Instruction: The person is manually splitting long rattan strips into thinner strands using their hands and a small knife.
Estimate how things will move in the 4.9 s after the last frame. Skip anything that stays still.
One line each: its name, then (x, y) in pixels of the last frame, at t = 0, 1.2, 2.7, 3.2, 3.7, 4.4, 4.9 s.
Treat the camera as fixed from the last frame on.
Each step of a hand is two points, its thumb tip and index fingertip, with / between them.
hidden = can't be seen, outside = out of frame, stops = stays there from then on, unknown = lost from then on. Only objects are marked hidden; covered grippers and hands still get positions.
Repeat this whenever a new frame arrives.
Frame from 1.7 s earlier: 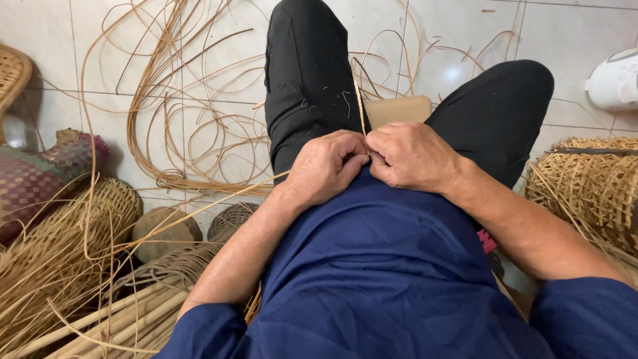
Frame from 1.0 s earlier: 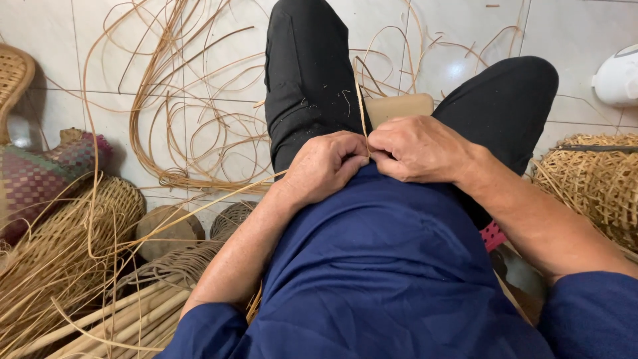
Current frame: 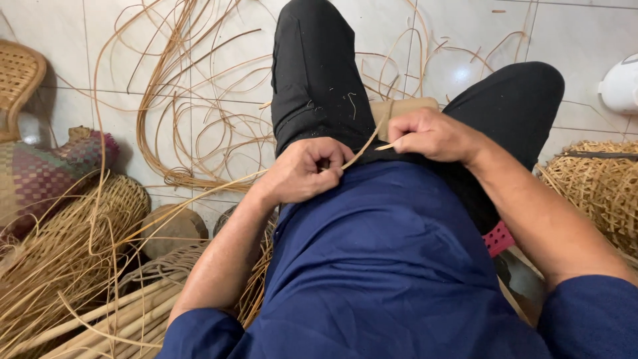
long thin rattan strip: (354, 160) (372, 129) (312, 68) (224, 47) (290, 119) (298, 115) (324, 96)
left hand: (338, 176)/(333, 180) (349, 123)/(351, 129) (187, 134)/(186, 142) unknown
right hand: (400, 147)/(408, 154) (410, 138)/(395, 151) (446, 85)/(443, 90) (403, 111)/(403, 122) (378, 123)/(378, 137) (383, 112)/(385, 124) (353, 112)/(352, 118)

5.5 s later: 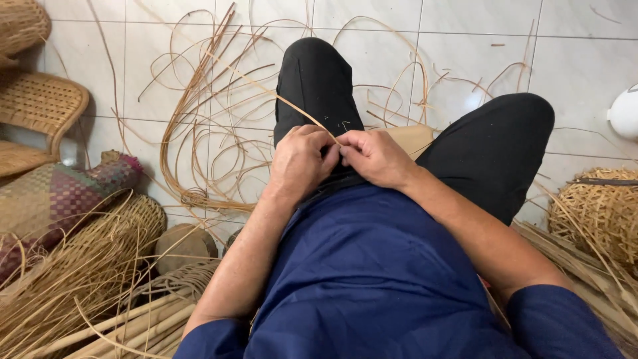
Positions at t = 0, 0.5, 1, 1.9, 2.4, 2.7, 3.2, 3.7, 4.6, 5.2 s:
long thin rattan strip: (304, 114) (302, 108) (298, 104) (301, 98) (289, 101) (281, 131) (284, 133) (283, 131) (285, 141) (278, 136)
left hand: (337, 147)/(331, 149) (328, 147)/(323, 147) (329, 143)/(323, 143) (329, 143)/(323, 143) (333, 150)/(330, 143) (347, 150)/(335, 151) (356, 154)/(340, 155) (358, 149)/(343, 154) (340, 157)/(332, 158) (354, 159)/(337, 149)
right hand: (340, 152)/(334, 152) (342, 158)/(326, 149) (342, 158)/(342, 169) (345, 157)/(326, 148) (347, 151)/(339, 151) (359, 150)/(350, 155) (361, 155)/(351, 163) (359, 155)/(350, 165) (348, 154)/(345, 153) (353, 152)/(345, 156)

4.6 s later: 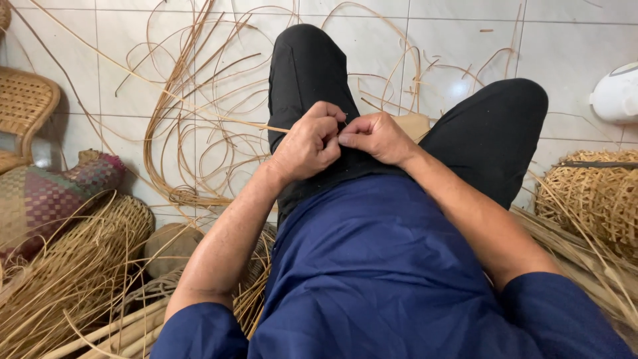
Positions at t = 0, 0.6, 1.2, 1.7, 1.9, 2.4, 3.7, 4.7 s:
long thin rattan strip: (279, 130) (272, 124) (277, 124) (279, 123) (280, 121) (279, 122) (279, 125) (285, 152)
left hand: (337, 144)/(329, 146) (351, 145)/(334, 136) (344, 141)/(333, 139) (340, 140)/(331, 140) (339, 141)/(329, 140) (339, 143)/(327, 142) (338, 142)/(326, 149) (358, 161)/(344, 167)
right hand: (344, 141)/(340, 140) (349, 139)/(341, 144) (348, 139)/(341, 136) (344, 139)/(338, 135) (345, 140)/(338, 135) (343, 153)/(338, 141) (341, 141)/(339, 137) (366, 159)/(363, 159)

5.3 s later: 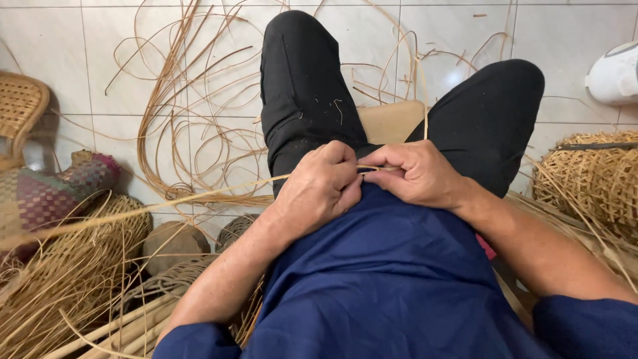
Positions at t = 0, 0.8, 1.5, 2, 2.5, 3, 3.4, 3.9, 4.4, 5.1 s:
long thin rattan strip: (361, 168) (355, 160) (361, 178) (345, 165) (344, 177) (326, 179) (319, 185) (322, 160) (327, 166) (339, 156)
left hand: (368, 177)/(344, 190) (363, 179)/(337, 187) (354, 196)/(334, 204) (347, 203)/(329, 189) (340, 187)/(322, 198) (307, 189)/(295, 198) (288, 195)/(269, 205) (296, 186)/(290, 169) (328, 187)/(319, 172) (343, 159)/(327, 171)
right hand: (368, 178)/(364, 169) (365, 164)/(361, 163) (355, 189)/(366, 182) (363, 168)/(368, 179) (359, 176)/(351, 183) (357, 176)/(353, 185) (365, 171)/(365, 182) (351, 159)/(349, 166) (363, 159)/(355, 166) (345, 160)/(343, 159)

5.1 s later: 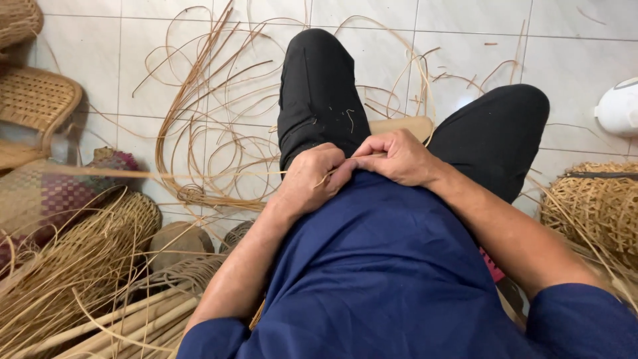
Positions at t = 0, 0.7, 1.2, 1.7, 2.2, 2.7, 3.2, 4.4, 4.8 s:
long thin rattan strip: (351, 161) (349, 170) (303, 175) (371, 195) (366, 199) (365, 200) (362, 198) (346, 171) (342, 163)
left hand: (355, 163)/(339, 175) (355, 173)/(333, 186) (378, 196)/(359, 201) (373, 209)/(360, 214) (365, 213)/(343, 213) (368, 207)/(353, 212) (361, 208)/(350, 212) (330, 178)/(305, 190) (314, 170)/(288, 181)
right hand: (356, 165)/(355, 164) (361, 174)/(357, 176) (380, 192)/(377, 194) (378, 202)/(383, 204) (377, 203)/(379, 206) (379, 205)/(378, 208) (372, 207)/(375, 212) (374, 167)/(371, 173) (389, 163)/(383, 163)

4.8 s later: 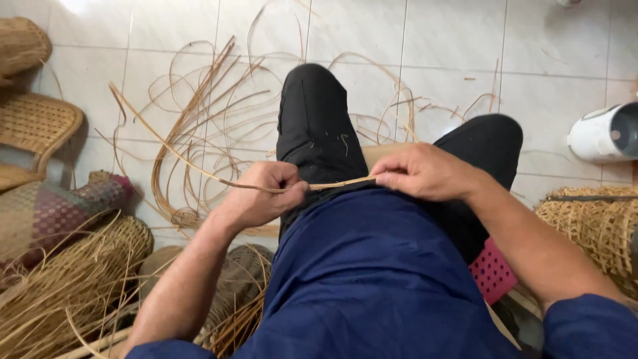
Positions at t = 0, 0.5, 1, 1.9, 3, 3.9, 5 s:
long thin rattan strip: (334, 184) (343, 187) (324, 168) (342, 203) (353, 197) (344, 145) (354, 160)
left hand: (308, 191)/(283, 201) (348, 191)/(331, 198) (344, 168)/(328, 177) (353, 207)/(336, 213) (346, 205)/(332, 209) (349, 159)/(329, 163) (343, 166)/(336, 177)
right hand: (378, 185)/(372, 185) (354, 190)/(348, 183) (355, 154)/(329, 134) (360, 203)/(357, 205) (381, 93)/outside (389, 80)/outside (367, 161)/(364, 159)

